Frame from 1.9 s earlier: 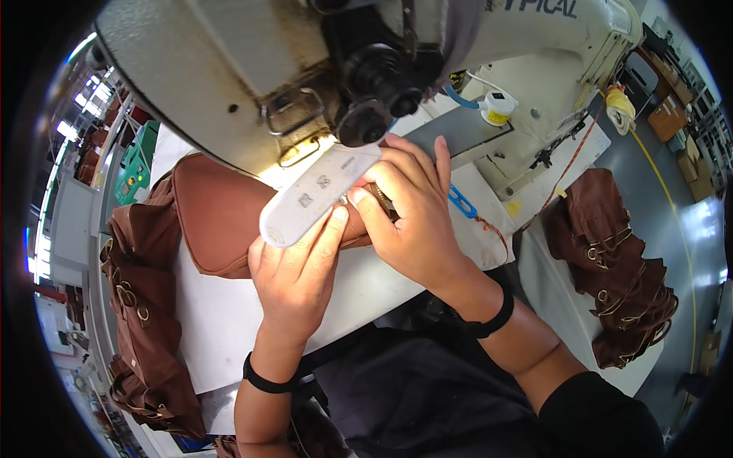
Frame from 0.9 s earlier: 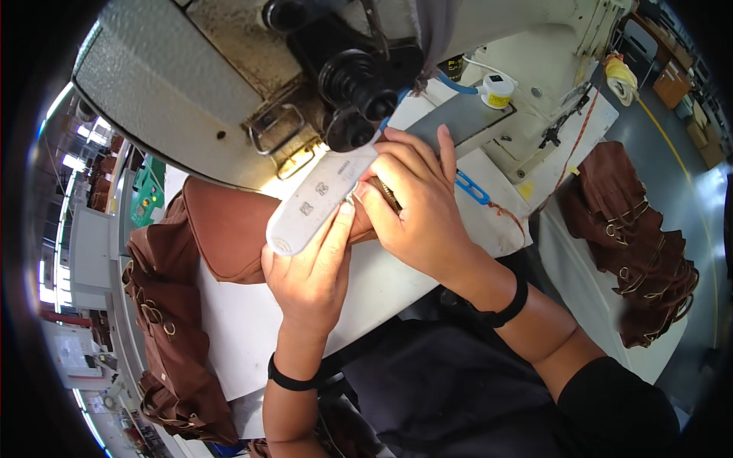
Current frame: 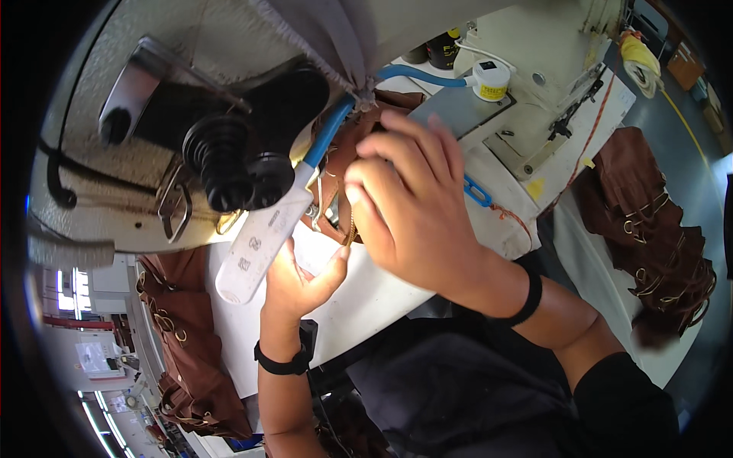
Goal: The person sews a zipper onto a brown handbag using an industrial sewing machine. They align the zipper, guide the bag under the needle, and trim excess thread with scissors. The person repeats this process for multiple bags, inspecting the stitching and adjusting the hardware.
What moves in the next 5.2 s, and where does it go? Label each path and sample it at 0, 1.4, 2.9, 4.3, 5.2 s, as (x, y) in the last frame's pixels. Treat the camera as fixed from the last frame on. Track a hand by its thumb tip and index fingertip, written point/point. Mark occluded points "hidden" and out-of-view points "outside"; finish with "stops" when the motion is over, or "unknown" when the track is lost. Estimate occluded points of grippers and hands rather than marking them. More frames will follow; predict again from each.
brown zippered handbag: (341, 177) (361, 213) (362, 205) (247, 156) (247, 268)
left hand: (343, 252)/(303, 197) (340, 249)/(316, 221) (328, 244)/(320, 223) (308, 203)/(310, 191) (310, 285)/(297, 264)
right hand: (358, 197)/(360, 178) (343, 233)/(350, 254) (334, 227)/(344, 251) unknown

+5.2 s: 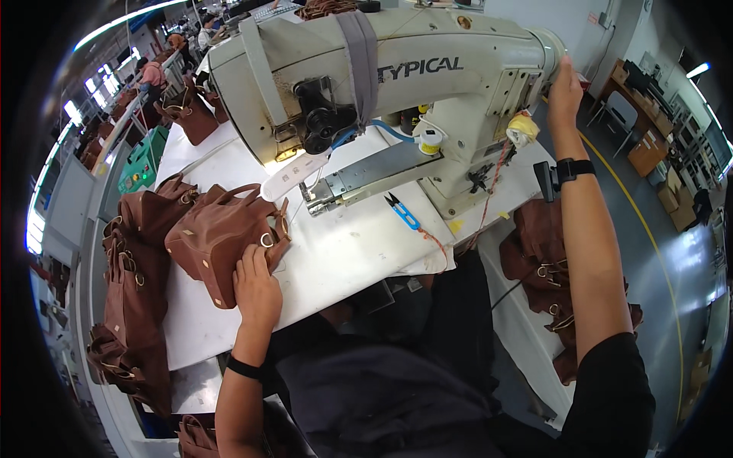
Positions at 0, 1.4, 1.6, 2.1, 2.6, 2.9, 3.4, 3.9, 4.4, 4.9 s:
brown zippered handbag: (223, 238) (221, 244) (223, 243) (194, 252) (202, 266) (203, 271) stops
blue thread snips: (403, 213) hidden hidden (371, 223) (413, 205) (417, 209) stops
left hand: (268, 269)/(264, 247) (280, 259)/(276, 252) (281, 260)/(277, 253) (210, 269)/(205, 260) (157, 321)/(161, 312) (163, 334)/(172, 326) (149, 284)/(153, 274) (154, 292)/(152, 273) (142, 277)/(151, 277) (137, 278)/(148, 286)
right hand: (568, 60)/(554, 63) (296, 248)/(301, 249) (302, 245)/(306, 247) (359, 228)/(362, 212) (405, 207)/(407, 194) (408, 211)/(409, 199) stops

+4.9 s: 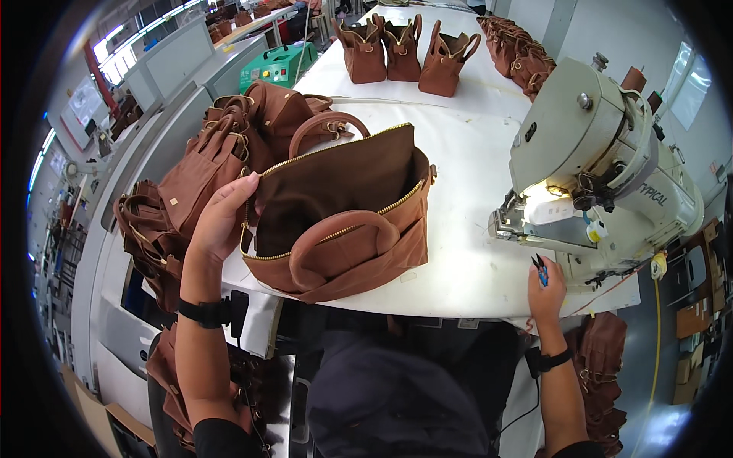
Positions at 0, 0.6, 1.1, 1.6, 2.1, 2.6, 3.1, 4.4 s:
brown zippered handbag: (341, 215) (339, 215) (340, 214) (341, 209) (354, 213) (362, 240) (387, 287) (395, 306)
left hand: (254, 170)/(261, 187) (251, 167)/(259, 191) (245, 173)/(258, 186) (232, 174)/(246, 177) (265, 268)/(255, 247) (317, 333)/(295, 322) (373, 406)/(375, 405) (335, 393)/(338, 403)
right hand: (536, 269)/(541, 258) (536, 267)/(542, 257) (534, 267)/(541, 258) (533, 270)/(541, 260) (537, 272)/(547, 251) (455, 253)/(461, 282) (452, 268)/(462, 271) (481, 298)/(475, 298)

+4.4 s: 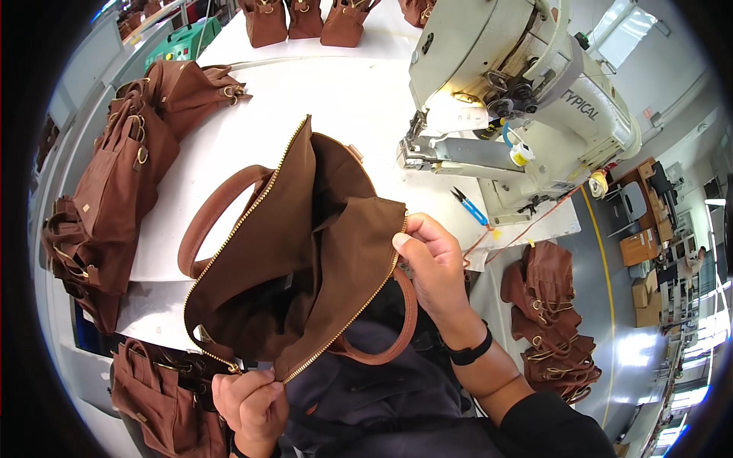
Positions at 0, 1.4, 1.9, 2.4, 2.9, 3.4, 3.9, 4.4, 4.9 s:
brown zippered handbag: (304, 261) (275, 212) (321, 78) (409, 43) (387, 15) (383, 24) stops
brown zippered handbag: (114, 181) (114, 181) (114, 181) (114, 181) (114, 181) (114, 181) (114, 181) (114, 181) (100, 185)
left hand: (271, 375)/(274, 386) (290, 311)/(262, 263) (285, 77)/(266, 95) (397, 36)/(396, 41) (387, 39)/(369, 13) (329, 60)/(325, 60) (265, 226)/(259, 235) (262, 226)/(257, 230) (147, 128)/(137, 118)
right hand: (399, 235)/(393, 237) (351, 156)/(344, 151) (423, 226)/(419, 220) (432, 249)/(427, 246) (431, 251)/(427, 248) (437, 227)/(431, 232) stops

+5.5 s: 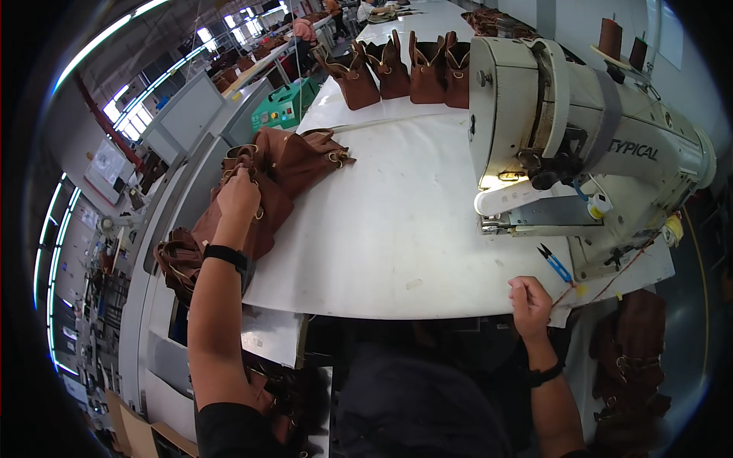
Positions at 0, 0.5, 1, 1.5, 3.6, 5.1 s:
brown zippered handbag: (238, 223) (199, 157) (350, 255) (350, 259) (351, 259) (376, 174)
left hand: (248, 181)/(242, 174) (123, 146)/(124, 128) (366, 332)/(357, 329) (381, 350)/(388, 351) (350, 341)/(356, 332) (388, 160)/(407, 159)
right hand: (515, 284)/(511, 285) (515, 284)/(511, 285) (514, 286)/(511, 286) (515, 285)/(511, 286) (517, 285)/(513, 285) (515, 267)/(518, 257)

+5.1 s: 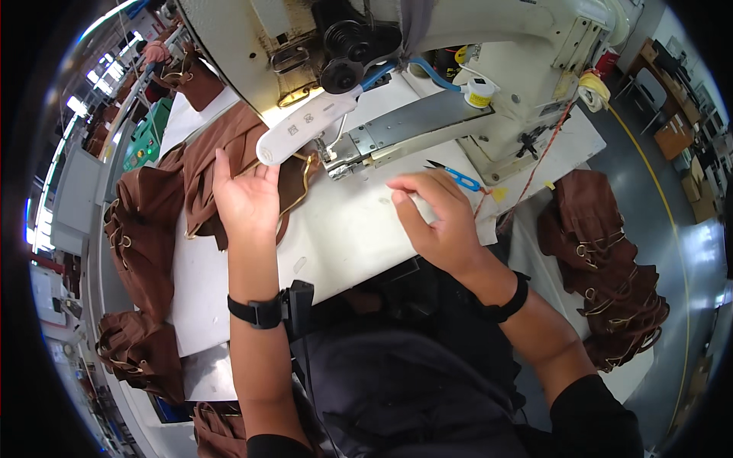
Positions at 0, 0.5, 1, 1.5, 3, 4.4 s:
brown zippered handbag: (223, 166) (245, 150) (242, 157) (243, 170) (257, 172) (248, 187)
left hand: (217, 148)/(244, 136) (264, 105)/(281, 90) (255, 125)/(283, 99) (262, 164)/(291, 135) (305, 154)/(317, 131) (299, 166)/(307, 147)
right hand: (399, 201)/(398, 188) (343, 159)/(343, 126) (345, 159)/(357, 118) (361, 195)/(357, 142) (337, 133)/(347, 128) (351, 133)/(347, 112)

